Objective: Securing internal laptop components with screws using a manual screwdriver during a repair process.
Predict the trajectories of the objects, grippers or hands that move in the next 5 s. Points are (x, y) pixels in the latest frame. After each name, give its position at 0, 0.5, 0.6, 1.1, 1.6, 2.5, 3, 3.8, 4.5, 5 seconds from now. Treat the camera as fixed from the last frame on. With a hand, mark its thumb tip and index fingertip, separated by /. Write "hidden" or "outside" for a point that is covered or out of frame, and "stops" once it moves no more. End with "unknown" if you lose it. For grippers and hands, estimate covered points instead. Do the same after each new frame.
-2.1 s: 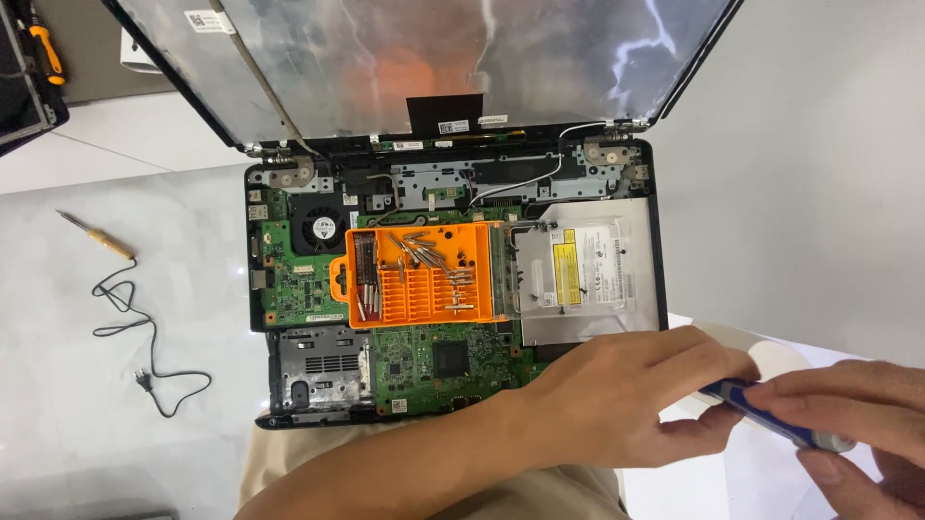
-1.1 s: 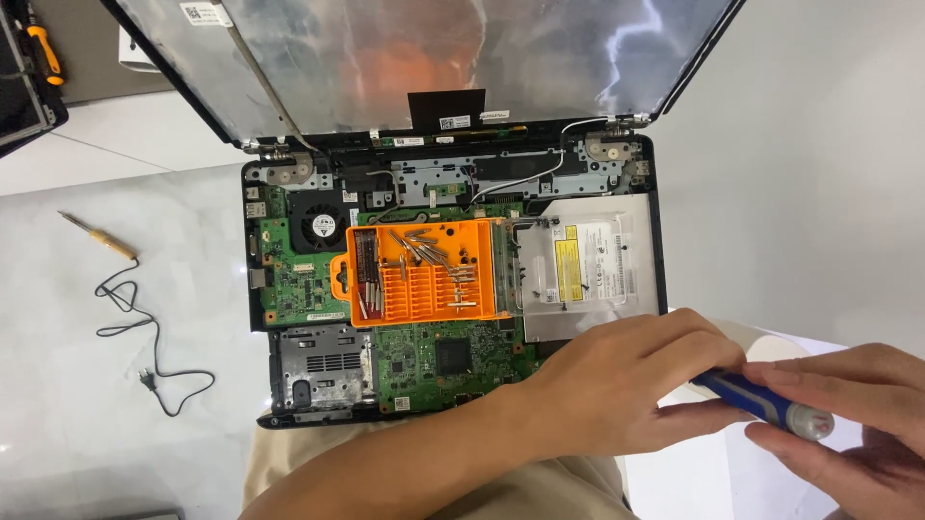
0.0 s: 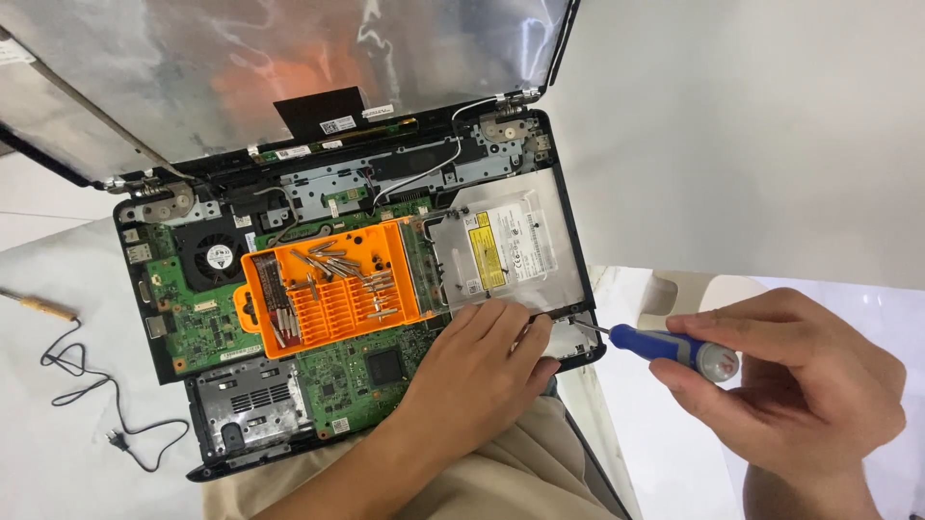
blue and grey screwdriver: (653, 344) (654, 343) (655, 342) (659, 345) (647, 360) (649, 353) (652, 354) (709, 351) (761, 250) (779, 260)
left hand: (550, 360)/(547, 320) (553, 358)/(546, 318) (553, 357)/(547, 319) (553, 359)/(547, 321) (550, 362)/(547, 322) (547, 363)/(543, 326) (548, 362)/(544, 325) (554, 366)/(550, 324) (537, 226)/(538, 213) (546, 220)/(545, 216)
right hand: (651, 366)/(714, 328) (647, 349)/(729, 333) (648, 348)/(732, 333) (664, 339)/(721, 336) (688, 414)/(653, 363) (656, 400)/(672, 339) (650, 396)/(686, 339) (726, 379)/(775, 329) (778, 209)/(751, 187) (792, 220)/(765, 195)

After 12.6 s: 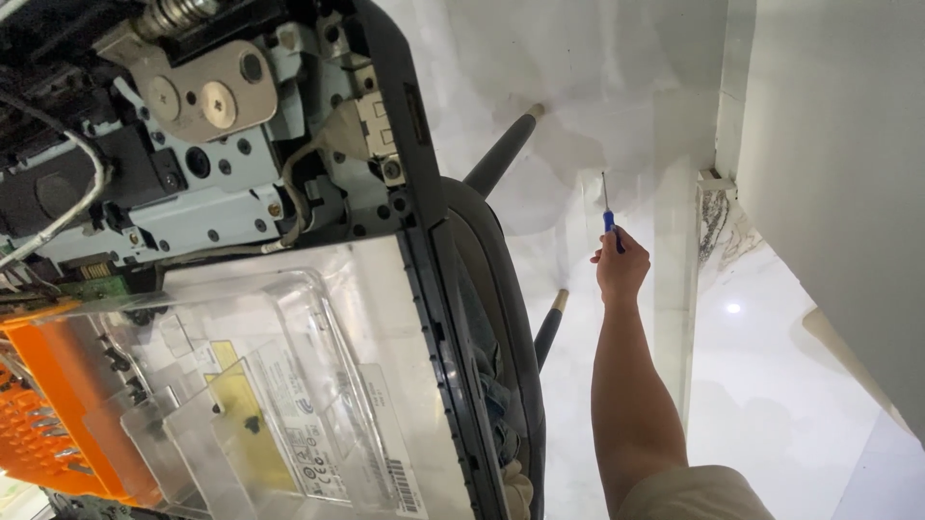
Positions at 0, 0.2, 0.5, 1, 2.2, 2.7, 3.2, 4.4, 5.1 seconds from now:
blue and grey screwdriver: (610, 222) (613, 224) (624, 210) outside hidden outside hidden hidden hidden
tiny dark screw: (603, 172) (606, 173) (615, 139) hidden hidden hidden hidden hidden hidden
right hand: (608, 238)/(611, 231) (610, 240)/(613, 232) (626, 228)/(629, 216) outside unknown

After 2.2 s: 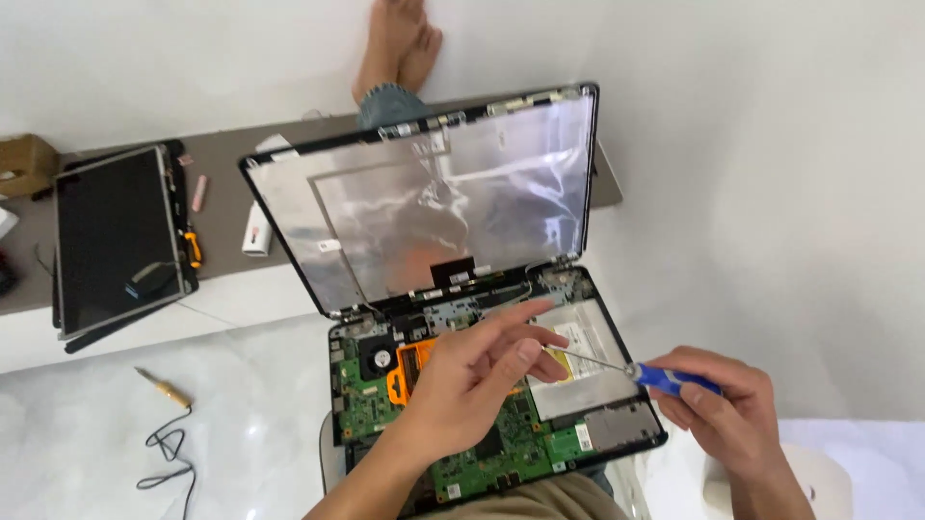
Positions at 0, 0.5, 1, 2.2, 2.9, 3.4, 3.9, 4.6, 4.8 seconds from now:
blue and grey screwdriver: (653, 377) (669, 307) hidden (625, 277) (599, 294) (592, 299) (619, 294) (607, 376) (610, 375)
opened disassembled laptop: (462, 308) (462, 308) (464, 289) (466, 274) (471, 282) stops
left hand: (536, 353)/(553, 306) (398, 299)/(397, 286) (334, 301)/(340, 290) (312, 290)/(316, 280) (323, 289)/(322, 282) (336, 286)/(330, 282) (505, 343)/(507, 348) (477, 331)/(484, 343) (482, 332)/(486, 343)
right hand: (684, 394)/(656, 369) (688, 315)/(670, 302) (679, 233)/(663, 227) (649, 295)/(620, 277) (617, 307)/(600, 292) (610, 316)/(595, 298) (633, 311)/(625, 293) (621, 390)/(616, 372) (626, 390)/(620, 371)

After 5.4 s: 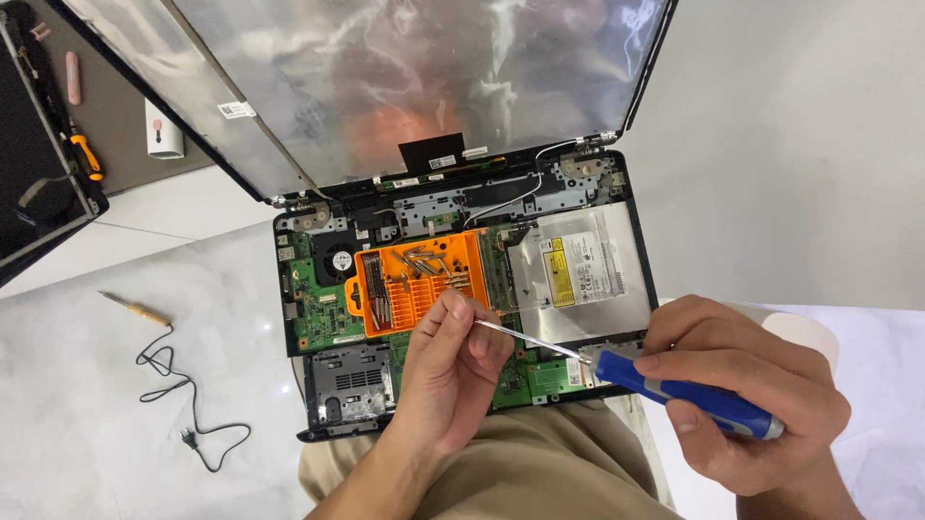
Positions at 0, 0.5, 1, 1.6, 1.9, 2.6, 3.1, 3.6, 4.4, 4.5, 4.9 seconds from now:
blue and grey screwdriver: (643, 378) (700, 380) (801, 400) (766, 382) (749, 381) (764, 382) (775, 387) (795, 396) (802, 396) (809, 394) (836, 381)
opened disassembled laptop: (441, 215) (441, 215) (464, 203) (458, 203) (463, 199) (462, 197) (464, 194) stops
left hand: (461, 306)/(467, 324) (511, 326)/(524, 338) (629, 366)/(637, 358) (647, 370)/(667, 361) (643, 370)/(669, 358) (637, 368)/(659, 349) (636, 366)/(661, 349) (655, 371)/(659, 351) (652, 367)/(656, 359) (655, 365)/(656, 357) (658, 364)/(662, 350)
right hand: (663, 410)/(648, 367) (722, 397)/(714, 369) (786, 435)/(801, 390) (739, 408)/(759, 376) (725, 402)/(741, 370) (736, 402)/(749, 372) (743, 405)/(756, 376) (757, 413)/(776, 380) (766, 414)/(784, 388) (772, 412)/(787, 384) (807, 403)/(824, 372)

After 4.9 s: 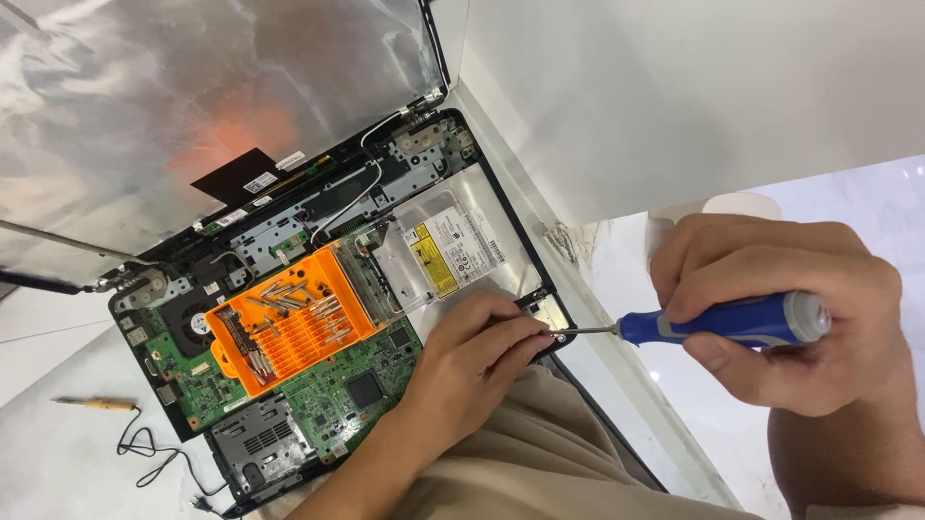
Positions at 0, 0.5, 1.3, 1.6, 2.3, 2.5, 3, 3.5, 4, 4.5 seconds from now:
blue and grey screwdriver: (701, 324) (695, 329) (657, 338) (644, 335) (637, 337) (635, 339) (606, 354) (619, 376) (604, 378) (621, 384)
left hand: (544, 341)/(543, 325) (545, 343)/(545, 326) (524, 335)/(540, 307) (521, 335)/(542, 310) (522, 336)/(542, 308) (522, 336)/(542, 309) (582, 367)/(565, 332) (566, 358)/(576, 343) (564, 364)/(574, 343) (584, 386)/(592, 350)
right hand: (681, 354)/(684, 319) (676, 360)/(678, 327) (639, 365)/(636, 342) (625, 362)/(622, 339) (624, 365)/(611, 336) (625, 368)/(608, 336) (581, 381)/(590, 351) (640, 407)/(599, 374) (663, 414)/(626, 405) (673, 428)/(615, 410)

